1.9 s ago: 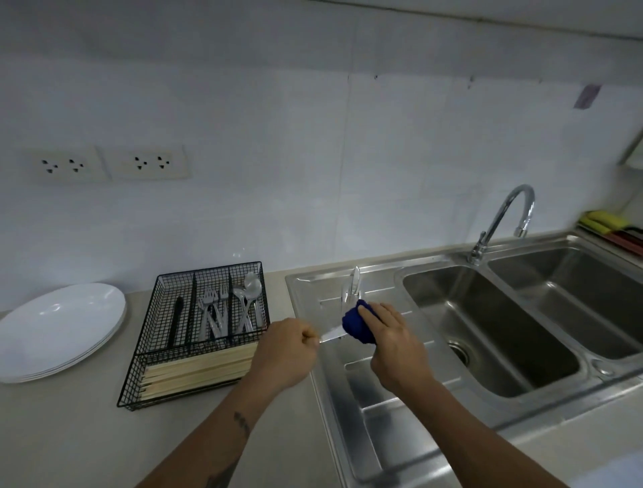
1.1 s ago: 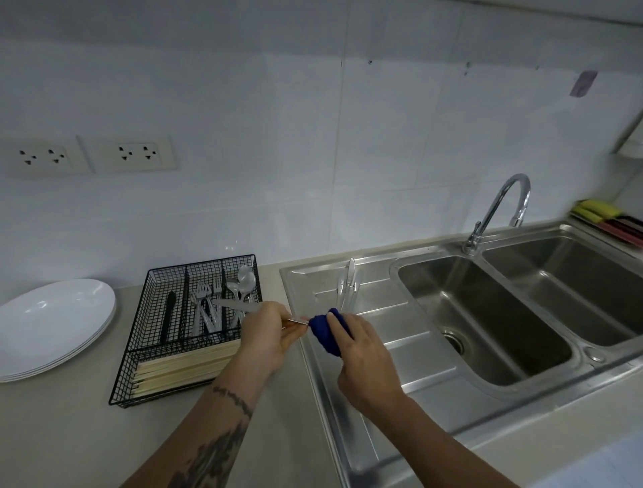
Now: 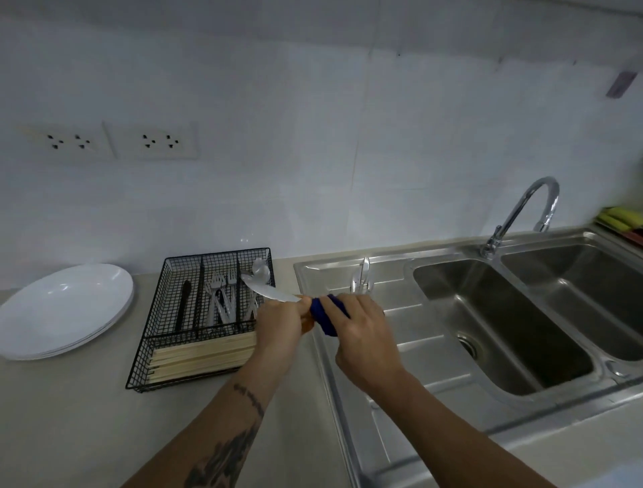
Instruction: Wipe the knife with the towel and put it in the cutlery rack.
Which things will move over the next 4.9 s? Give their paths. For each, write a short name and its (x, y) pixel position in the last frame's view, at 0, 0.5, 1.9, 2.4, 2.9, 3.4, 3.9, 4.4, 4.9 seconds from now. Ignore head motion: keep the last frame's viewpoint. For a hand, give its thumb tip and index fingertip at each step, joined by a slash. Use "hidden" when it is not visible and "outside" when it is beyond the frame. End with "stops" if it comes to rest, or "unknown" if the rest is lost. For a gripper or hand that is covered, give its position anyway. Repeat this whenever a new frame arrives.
blue towel: (325, 314) (322, 312) (405, 323) (414, 316) (400, 322) (351, 301) (391, 305) (356, 321) (372, 316)
silver table knife: (297, 300) (232, 306) (194, 300) stops
silver table knife: hidden hidden (363, 281) (359, 292) (343, 297) (330, 306) (322, 312) (327, 327) (326, 332)
left hand: (306, 302)/(308, 302) (225, 289)/(237, 293) (348, 306)/(354, 308) (360, 315)/(347, 304) (336, 313)/(330, 311) (316, 312)/(315, 317) (300, 322)/(307, 322) (313, 321)/(310, 341) (315, 329)/(324, 339)
right hand: (341, 343)/(329, 304) (341, 338)/(321, 300) (421, 347)/(402, 310) (430, 324)/(408, 300) (417, 334)/(394, 307) (368, 334)/(353, 297) (404, 320)/(392, 282) (367, 357)/(350, 316) (390, 349)/(371, 310)

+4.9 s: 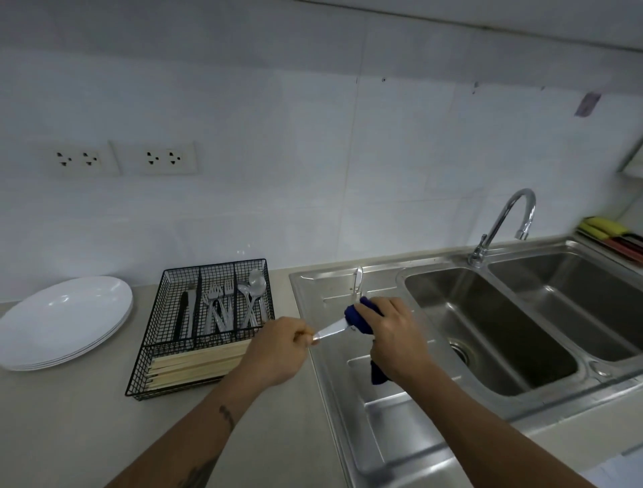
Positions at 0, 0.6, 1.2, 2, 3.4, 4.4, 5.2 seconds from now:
blue towel: (363, 319) (335, 327) (357, 322) (319, 339) (325, 321) (403, 333) (398, 304)
silver table knife: (320, 335) (302, 308) (302, 309) (263, 319) (188, 300) hidden hidden
left hand: (309, 333)/(318, 342) (313, 322)/(315, 316) (317, 312)/(321, 312) (265, 314)/(272, 318) (190, 317)/(189, 303) (355, 301)/(353, 304) (338, 288)/(343, 290)
right hand: (380, 350)/(361, 314) (351, 344)/(331, 313) (369, 345)/(355, 309) (336, 366)/(317, 331) (336, 339)/(319, 308) (416, 338)/(400, 314) (408, 300)/(389, 281)

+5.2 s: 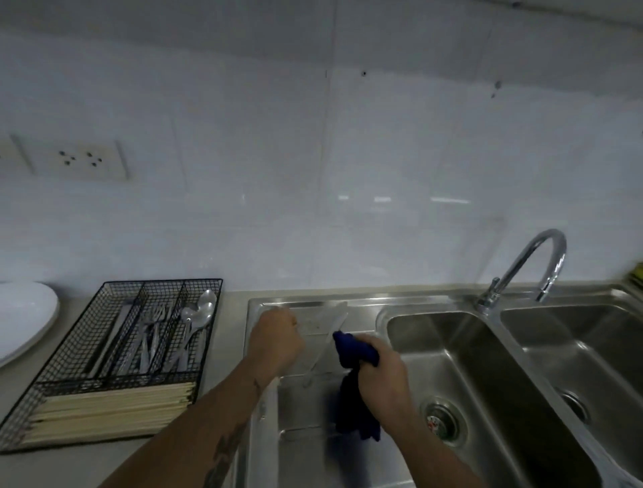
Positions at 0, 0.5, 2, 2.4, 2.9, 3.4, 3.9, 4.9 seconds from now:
blue towel: (354, 372) (288, 334) (278, 386) (304, 374) (254, 377) (273, 392) (252, 390) (227, 399)
silver table knife: (303, 326) (241, 341) (219, 397) (207, 393) (193, 355) (210, 356) (190, 364) (82, 317)
left hand: (286, 336)/(292, 338) (217, 346)/(226, 354) (208, 396)/(209, 409) (219, 380)/(211, 394) (196, 351)/(199, 351) (211, 352)/(216, 357) (192, 355)/(191, 369) (84, 318)/(91, 326)
right hand: (367, 368)/(348, 339) (302, 392)/(289, 334) (293, 396)/(274, 352) (320, 381)/(299, 339) (267, 416)/(257, 364) (282, 403)/(267, 360) (262, 446)/(250, 378) (245, 420)/(221, 375)

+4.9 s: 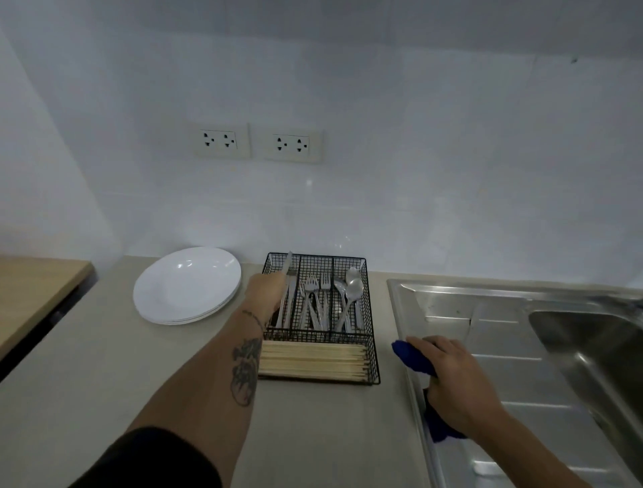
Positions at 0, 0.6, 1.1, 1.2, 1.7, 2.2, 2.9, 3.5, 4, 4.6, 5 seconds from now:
blue towel: (418, 363) (450, 363) (528, 374) (541, 375) (528, 383) (528, 390) (491, 358) (527, 373) (510, 382) (577, 416) (493, 382)
silver table knife: (281, 279) (293, 292) hidden hidden hidden hidden hidden hidden hidden hidden hidden
silver table knife: (471, 324) (471, 324) (471, 324) (471, 324) (478, 335) (472, 337) (470, 356) (460, 364) (470, 381) (452, 388) (438, 339)
left hand: (283, 279)/(288, 286) (298, 296)/(306, 299) (454, 329)/(462, 327) (470, 338)/(481, 341) (474, 344)/(468, 342) (464, 348)/(458, 337) (471, 361)/(473, 363) (430, 359)/(443, 361) (452, 375)/(460, 388) (451, 395)/(457, 403) (454, 364)/(457, 354)
right hand: (437, 384)/(409, 342) (463, 376)/(441, 339) (541, 384)/(521, 350) (554, 390)/(535, 352) (548, 414)/(530, 376) (546, 418)/(529, 373) (500, 400)/(493, 348) (544, 393)/(534, 349) (525, 410)/(523, 361) (602, 427)/(578, 374) (508, 410)/(495, 353)

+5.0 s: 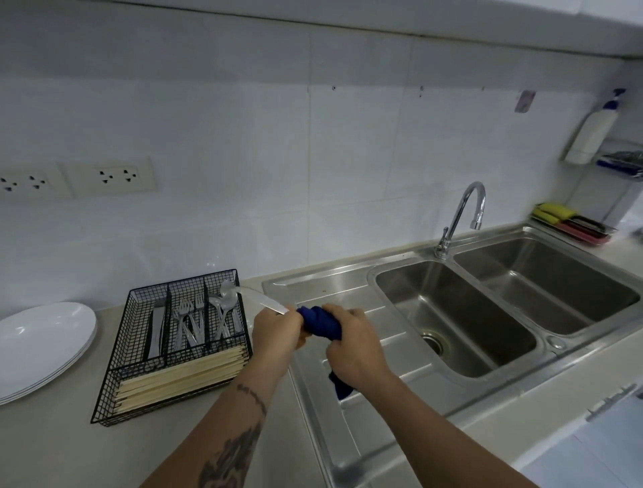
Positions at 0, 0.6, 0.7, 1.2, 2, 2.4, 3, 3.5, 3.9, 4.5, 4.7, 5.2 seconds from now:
blue towel: (323, 327) (348, 329) (343, 326) (296, 327) (277, 335) (275, 336) (308, 355) (357, 359) (389, 386) (387, 390) (387, 368) (391, 370)
silver table knife: (284, 311) (281, 316) (280, 318) (251, 316) (130, 312) (137, 317) hidden hidden hidden hidden hidden hidden
left hand: (297, 325)/(300, 317) (294, 313)/(297, 319) (294, 315)/(297, 322) (267, 314)/(272, 320) (146, 316)/(147, 319) (140, 339)/(153, 331) (256, 337)/(262, 310) (342, 328)/(344, 329) (373, 333)/(373, 332) (357, 364)/(362, 345) (395, 377)/(366, 333) (362, 356)/(379, 346)
right hand: (335, 343)/(322, 305) (362, 344)/(347, 314) (358, 339)/(342, 307) (316, 344)/(298, 306) (290, 338)/(265, 321) (286, 340)/(264, 324) (318, 343)/(310, 332) (366, 359)/(352, 347) (401, 362)/(387, 362) (396, 355)/(393, 358) (380, 344)/(376, 344) (399, 351)/(392, 352)

